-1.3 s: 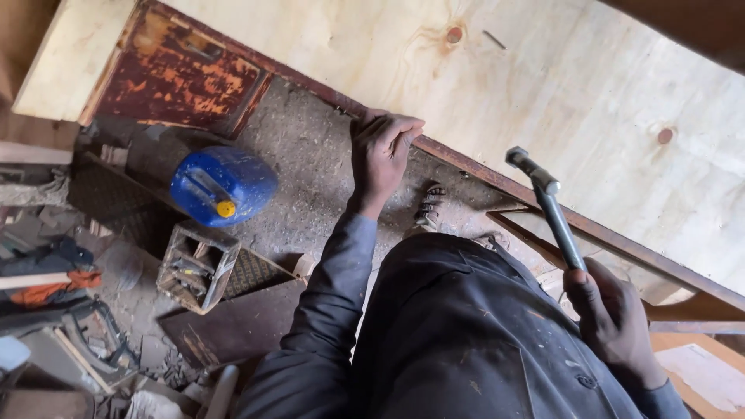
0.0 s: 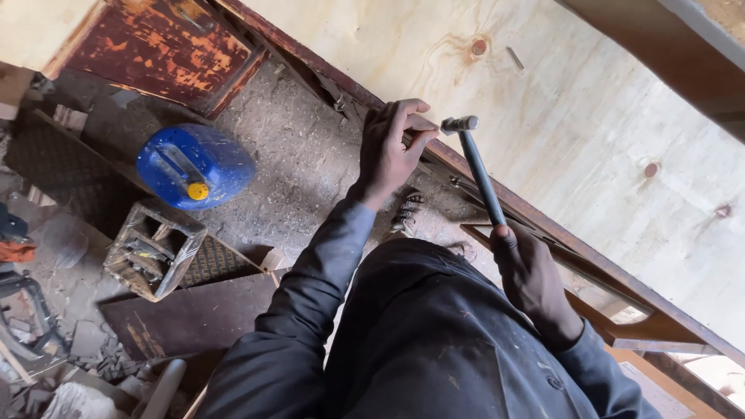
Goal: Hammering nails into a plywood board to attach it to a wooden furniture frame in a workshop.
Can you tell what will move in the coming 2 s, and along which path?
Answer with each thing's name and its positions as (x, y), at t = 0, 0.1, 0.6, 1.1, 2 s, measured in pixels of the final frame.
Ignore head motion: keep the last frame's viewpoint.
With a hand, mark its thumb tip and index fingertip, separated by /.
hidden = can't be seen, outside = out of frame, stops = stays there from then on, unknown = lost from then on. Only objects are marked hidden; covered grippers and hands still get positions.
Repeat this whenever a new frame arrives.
metal hammer with dark handle: (477, 169) (493, 172) (507, 177) (640, 227) (459, 189)
left hand: (439, 132)/(427, 113) (435, 132)/(426, 113) (387, 102)/(382, 110) (387, 99)/(385, 106) (389, 104)/(386, 120)
right hand: (501, 225)/(490, 255) (513, 233)/(499, 265) (512, 239)/(507, 265) (533, 262)/(530, 283) (452, 246)/(431, 274)

